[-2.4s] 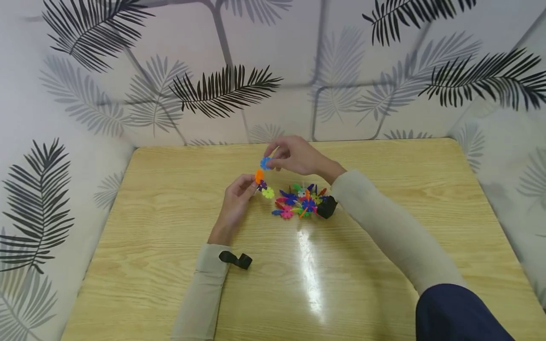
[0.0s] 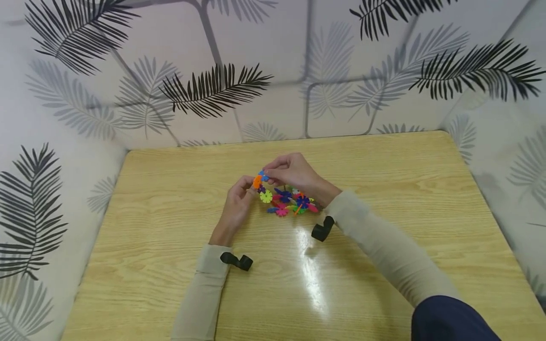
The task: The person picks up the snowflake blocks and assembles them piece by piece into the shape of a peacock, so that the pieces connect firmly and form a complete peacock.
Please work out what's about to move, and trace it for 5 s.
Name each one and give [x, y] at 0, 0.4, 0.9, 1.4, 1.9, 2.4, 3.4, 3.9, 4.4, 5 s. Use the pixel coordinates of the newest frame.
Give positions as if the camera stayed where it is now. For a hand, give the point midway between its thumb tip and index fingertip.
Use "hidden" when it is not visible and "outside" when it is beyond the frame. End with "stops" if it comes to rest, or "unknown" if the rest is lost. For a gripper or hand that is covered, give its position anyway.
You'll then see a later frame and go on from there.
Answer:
light blue snowflake block: [263, 176] [262, 175] [262, 174] [263, 176] [259, 174] [260, 176] [287, 187] stops
small orange, purple and yellow snowflake assembly: [262, 189] [261, 190] [261, 189] [262, 190] [259, 187] [261, 189] [286, 200] stops
large multicolored snowflake assembly: [294, 202] [294, 202] [294, 202] [297, 200] [297, 200] [297, 201] [298, 207] [299, 206] [303, 206] [308, 205]
left hand: [261, 184] [261, 182] [259, 182] [260, 184] [257, 182] [258, 184] [282, 194] stops
right hand: [267, 172] [267, 170] [290, 165] [294, 178] [296, 174] [299, 179] [298, 190] [307, 204] [307, 200] [311, 196]

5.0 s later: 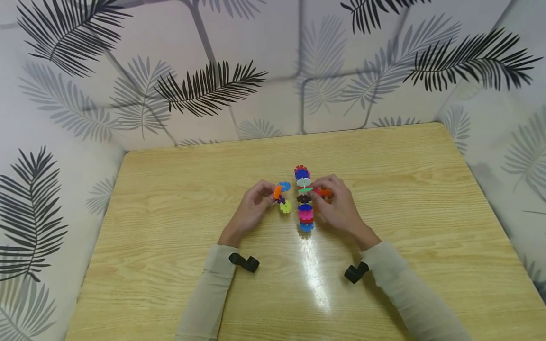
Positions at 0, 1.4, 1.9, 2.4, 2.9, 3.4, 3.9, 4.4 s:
light blue snowflake block: [285, 187] [292, 198] [293, 199] [295, 196] [294, 196] [294, 199] stops
small orange, purple and yellow snowflake assembly: [282, 199] [281, 207] [282, 206] [289, 206] [285, 204] [285, 205] [288, 210] [288, 210]
left hand: [278, 193] [279, 197] [282, 196] [287, 199] [286, 197] [285, 198] [278, 174] [294, 162]
right hand: [308, 191] [308, 192] [308, 193] [309, 189] [307, 190] [307, 193] [328, 193] [324, 209]

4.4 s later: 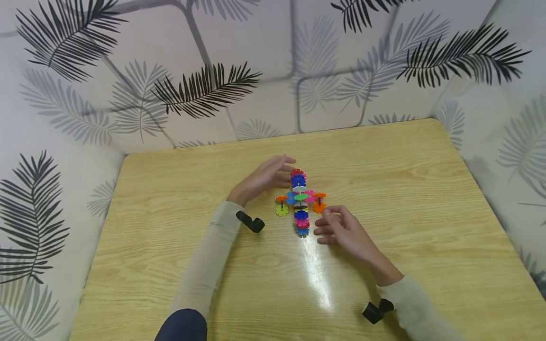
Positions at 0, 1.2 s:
left hand: [291, 161] [269, 174]
right hand: [321, 207] [328, 188]

